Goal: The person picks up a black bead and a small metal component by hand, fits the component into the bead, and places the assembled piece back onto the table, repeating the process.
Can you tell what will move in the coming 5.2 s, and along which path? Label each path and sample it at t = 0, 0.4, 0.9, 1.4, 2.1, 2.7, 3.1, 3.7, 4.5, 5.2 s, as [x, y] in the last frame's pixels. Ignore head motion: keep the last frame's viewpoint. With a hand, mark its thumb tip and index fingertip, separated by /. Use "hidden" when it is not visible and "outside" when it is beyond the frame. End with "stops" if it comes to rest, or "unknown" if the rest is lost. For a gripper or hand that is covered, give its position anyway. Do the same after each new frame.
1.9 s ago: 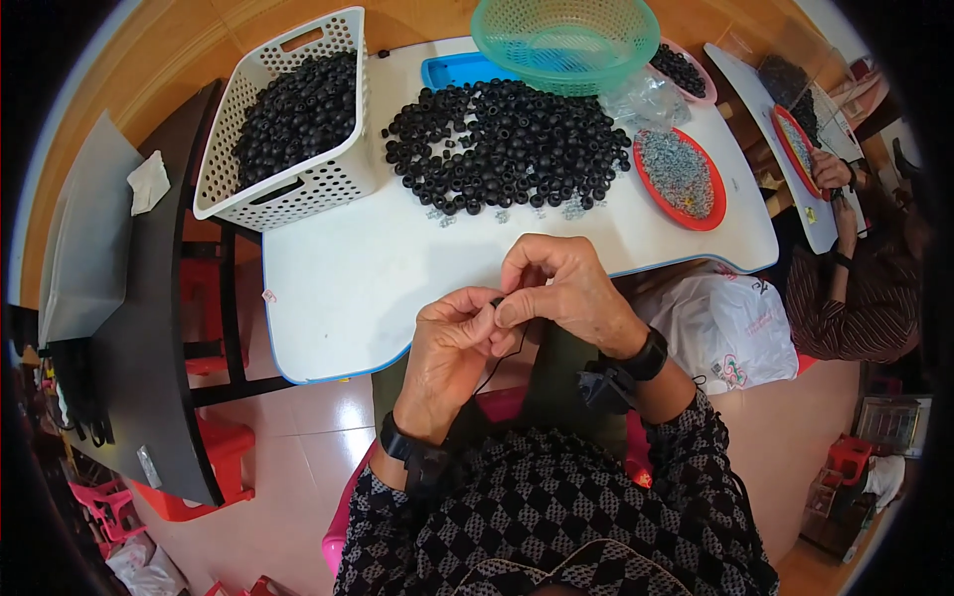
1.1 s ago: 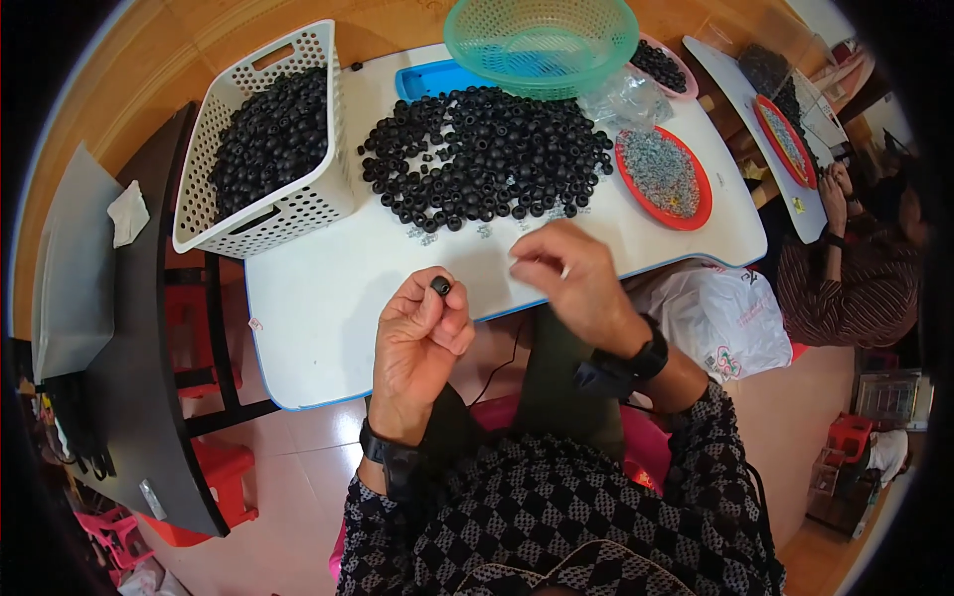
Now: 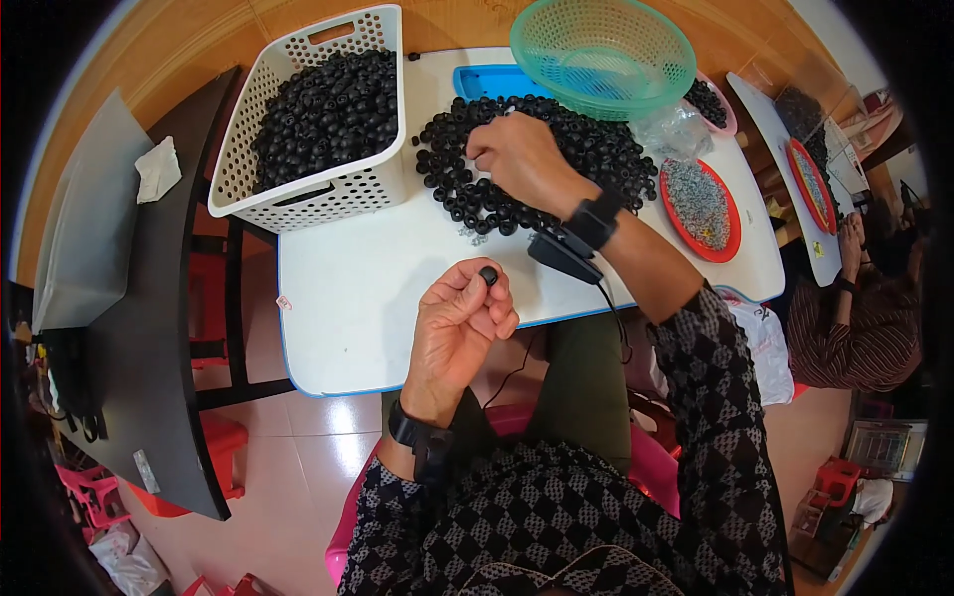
round black bead: [489, 276] [518, 291] [568, 325] [581, 332] [583, 337] [595, 346] [597, 351] [601, 361] [587, 342] [574, 326]
small black plunger insert: hidden [553, 250] [610, 315] [620, 329] [602, 353] [604, 350] [604, 355] [608, 366] hidden hidden
left hand: [469, 291]/[489, 283] [503, 308]/[516, 296] [551, 340]/[564, 329] [564, 351]/[579, 337] [567, 352]/[579, 338] [576, 358]/[588, 352] [584, 366]/[587, 351] [590, 372]/[594, 361] [607, 386]/[608, 381] [564, 338]/[577, 342]
right hand: [482, 174]/[477, 175] [556, 272]/[546, 252] [613, 336]/[605, 319] [618, 351]/[611, 336] [600, 375]/[609, 360] [606, 369]/[609, 356] [603, 376]/[614, 371] [605, 383]/[618, 372] [601, 408]/[610, 381] [610, 361]/[608, 340]

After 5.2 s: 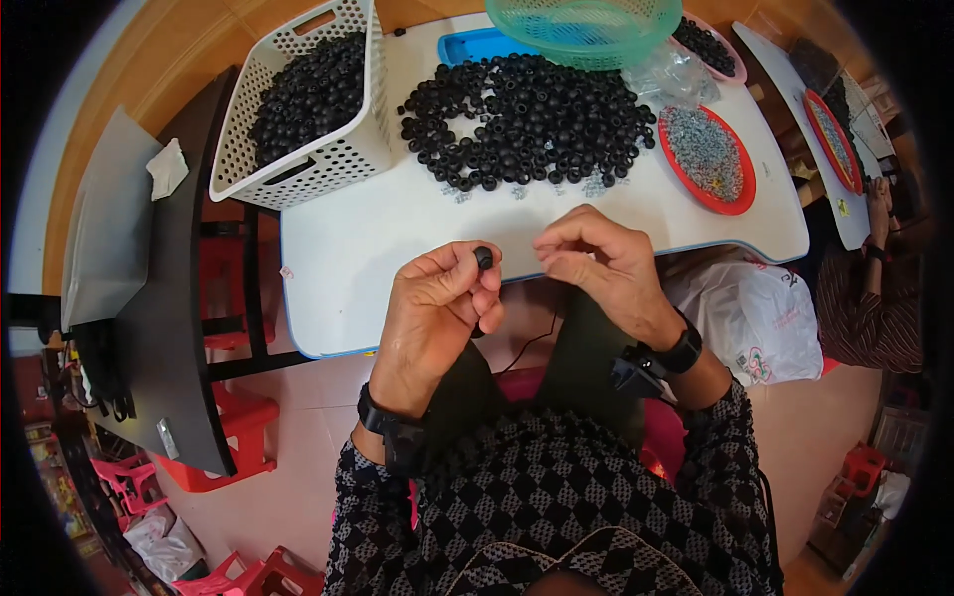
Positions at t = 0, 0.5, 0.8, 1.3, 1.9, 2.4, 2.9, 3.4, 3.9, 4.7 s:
small metal spring: hidden hidden hidden hidden [595, 205] [601, 210] [574, 202] [549, 206] [536, 202] [519, 201]
left hand: [469, 270]/[491, 276] [242, 108]/[256, 108] [274, 102]/[262, 91] [452, 221]/[453, 211] [471, 238]/[469, 224] [494, 241]/[490, 230] [535, 232]/[531, 220] [534, 210]/[538, 218] [520, 203]/[525, 222] [506, 193]/[495, 227]
right hand: [535, 298]/[530, 274] [610, 266]/[604, 261] [617, 237]/[612, 227] [549, 210]/[539, 202] [613, 195]/[611, 187] [604, 228]/[611, 223] [579, 220]/[585, 211] [554, 223]/[562, 214] [539, 220]/[543, 211] [527, 217]/[533, 206]

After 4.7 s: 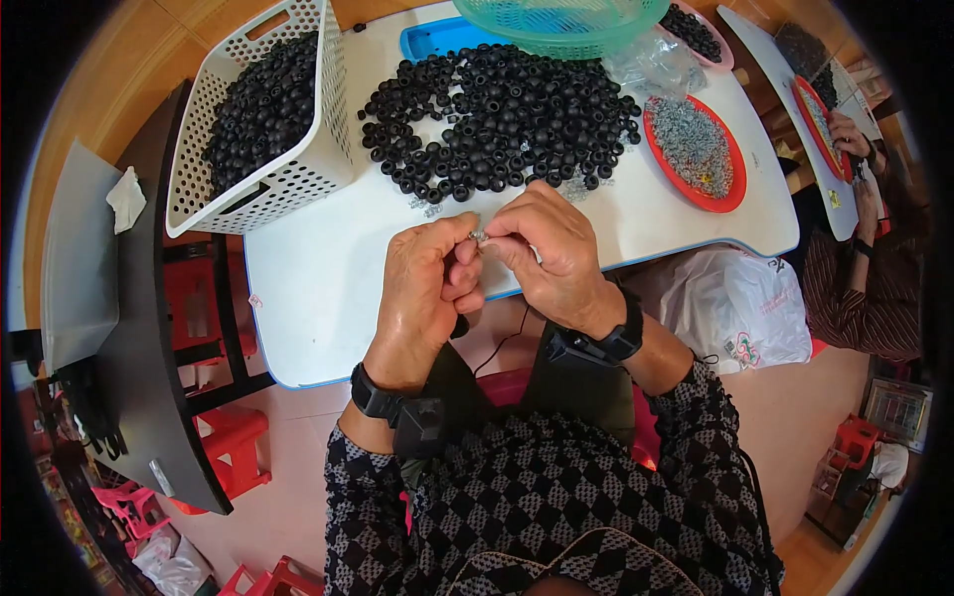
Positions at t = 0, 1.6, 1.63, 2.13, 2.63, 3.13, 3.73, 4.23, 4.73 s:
small metal spring: [479, 237] [487, 250] [487, 249] [538, 242] [556, 250] [548, 241] [476, 273] [448, 300] [427, 320]
round black bead: hidden hidden hidden hidden hidden [426, 179] [429, 266] [443, 302] [422, 306]
left hand: [462, 229]/[451, 272] [468, 254]/[480, 277] [472, 256]/[483, 277] [441, 227]/[430, 206] [439, 218]/[444, 210] [407, 190]/[427, 191] [407, 278]/[437, 266] [419, 314]/[441, 298] [401, 324]/[427, 308]
right hand: [488, 256]/[494, 247] [489, 273]/[491, 257] [491, 274]/[493, 258] [543, 267]/[546, 256] [562, 273]/[566, 262] [552, 269]/[556, 261] [485, 300]/[483, 287] [459, 323]/[453, 312] [448, 342]/[439, 340]

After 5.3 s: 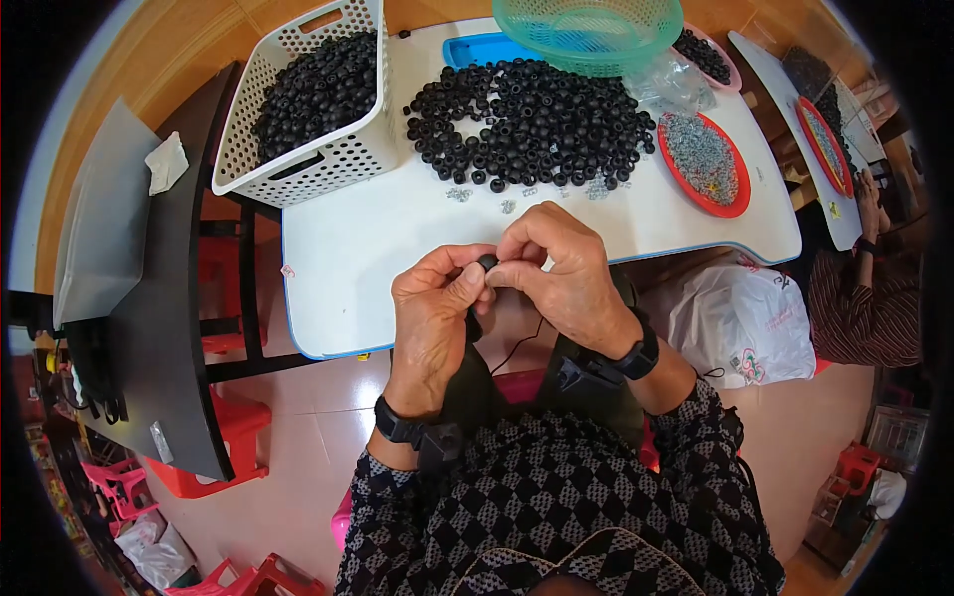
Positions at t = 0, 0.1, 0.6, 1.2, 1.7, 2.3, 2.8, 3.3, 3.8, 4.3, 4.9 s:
round black bead: [487, 262] [490, 271] [509, 261] [420, 204] [416, 204] [419, 209] stops
left hand: [479, 278]/[488, 266] [481, 283]/[492, 273] [490, 267]/[508, 274] [402, 217]/[423, 223] [398, 217]/[419, 222] [400, 222]/[421, 230] stops
right hand: [494, 284]/[500, 274] [497, 289]/[500, 271] [510, 286]/[513, 269] [434, 138]/[423, 136] [422, 140]/[415, 146] [432, 142]/[433, 141] [424, 140]/[425, 143] [428, 127]/[413, 132] [425, 134]/[413, 136] [407, 149]/[416, 141] [414, 150]/[417, 146]

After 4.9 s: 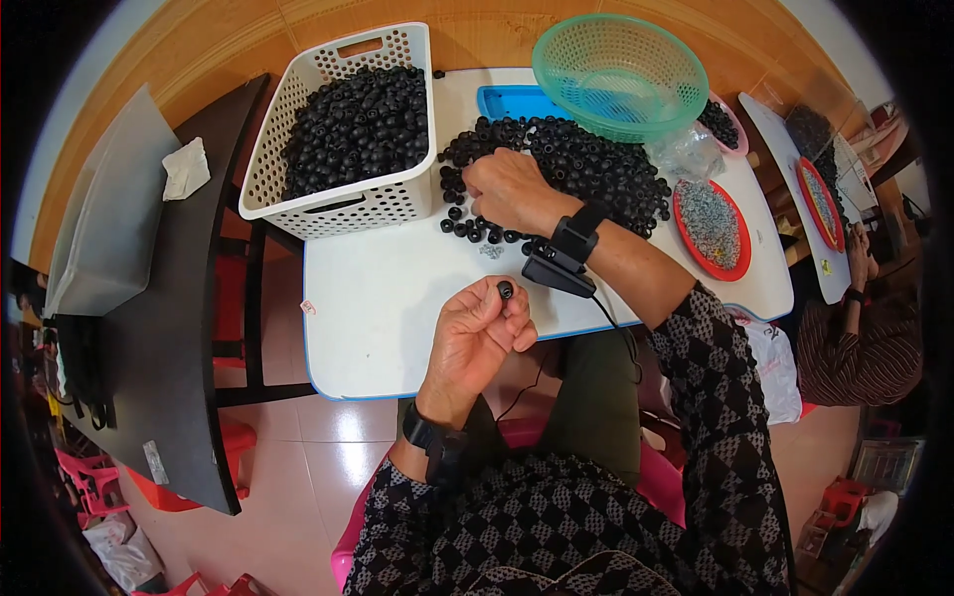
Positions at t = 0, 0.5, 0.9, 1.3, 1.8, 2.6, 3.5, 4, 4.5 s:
round black bead: [505, 289] [512, 297] [546, 315] [577, 375] [610, 443] [624, 464] [616, 455] [605, 456] [597, 455]
small black plunger insert: hidden [503, 216] [583, 300] [623, 368] [649, 433] [639, 475] [622, 459] [613, 459] [605, 459]
left hand: [486, 300]/[504, 308] [494, 309]/[514, 317] [524, 328]/[539, 336] [555, 386]/[574, 391] [589, 456]/[602, 458] [602, 479]/[616, 473] [598, 469]/[605, 453] [591, 473]/[595, 458] [579, 470]/[589, 456]
right hand: [479, 213]/[481, 209] [507, 224]/[501, 222] [586, 316]/[573, 302] [624, 386]/[606, 375] [648, 447]/[638, 434] [632, 494]/[638, 481] [622, 476]/[622, 467] [610, 481]/[620, 476] [603, 482]/[614, 477]

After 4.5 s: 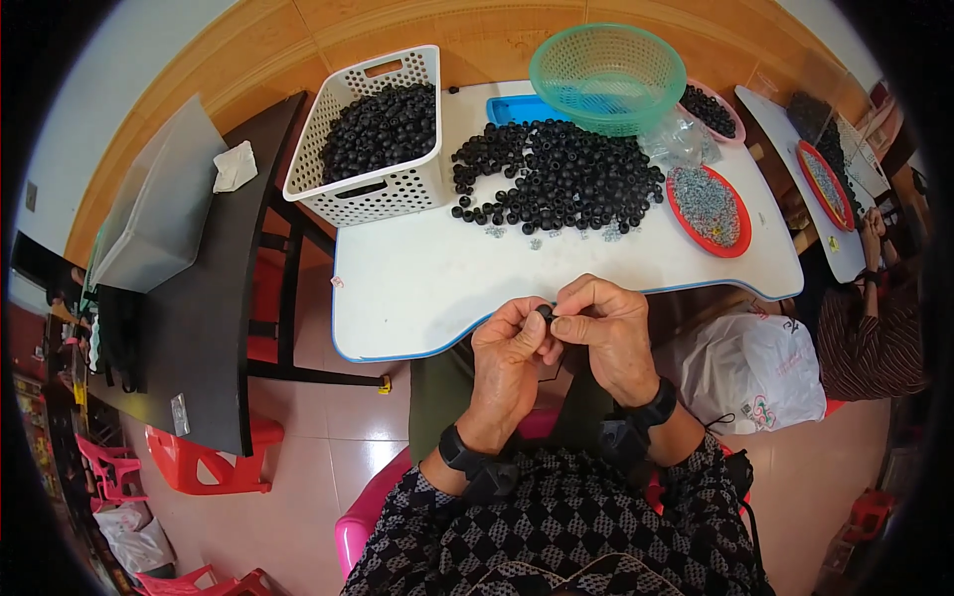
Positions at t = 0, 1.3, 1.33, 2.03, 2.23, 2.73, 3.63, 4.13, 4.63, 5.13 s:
round black bead: [544, 311] [590, 298] [594, 298] [588, 281] [581, 274] [610, 261] [657, 239] [661, 209] [620, 233] [580, 228]
left hand: [530, 325]/[542, 322] [576, 306]/[584, 309] [578, 306]/[586, 308] [567, 283]/[582, 292] [563, 283]/[573, 293] [547, 274]/[563, 290] [497, 276]/[505, 270] [529, 267]/[534, 266] [577, 252]/[585, 256] [546, 241]/[563, 244]
right hand: [551, 334]/[560, 331] [591, 320]/[577, 298] [593, 321]/[579, 298] [588, 306]/[577, 282] [588, 299]/[574, 278] [569, 307]/[557, 277] [657, 261]/[645, 243] [659, 229]/[649, 215] [616, 254]/[611, 238] [577, 251]/[571, 238]

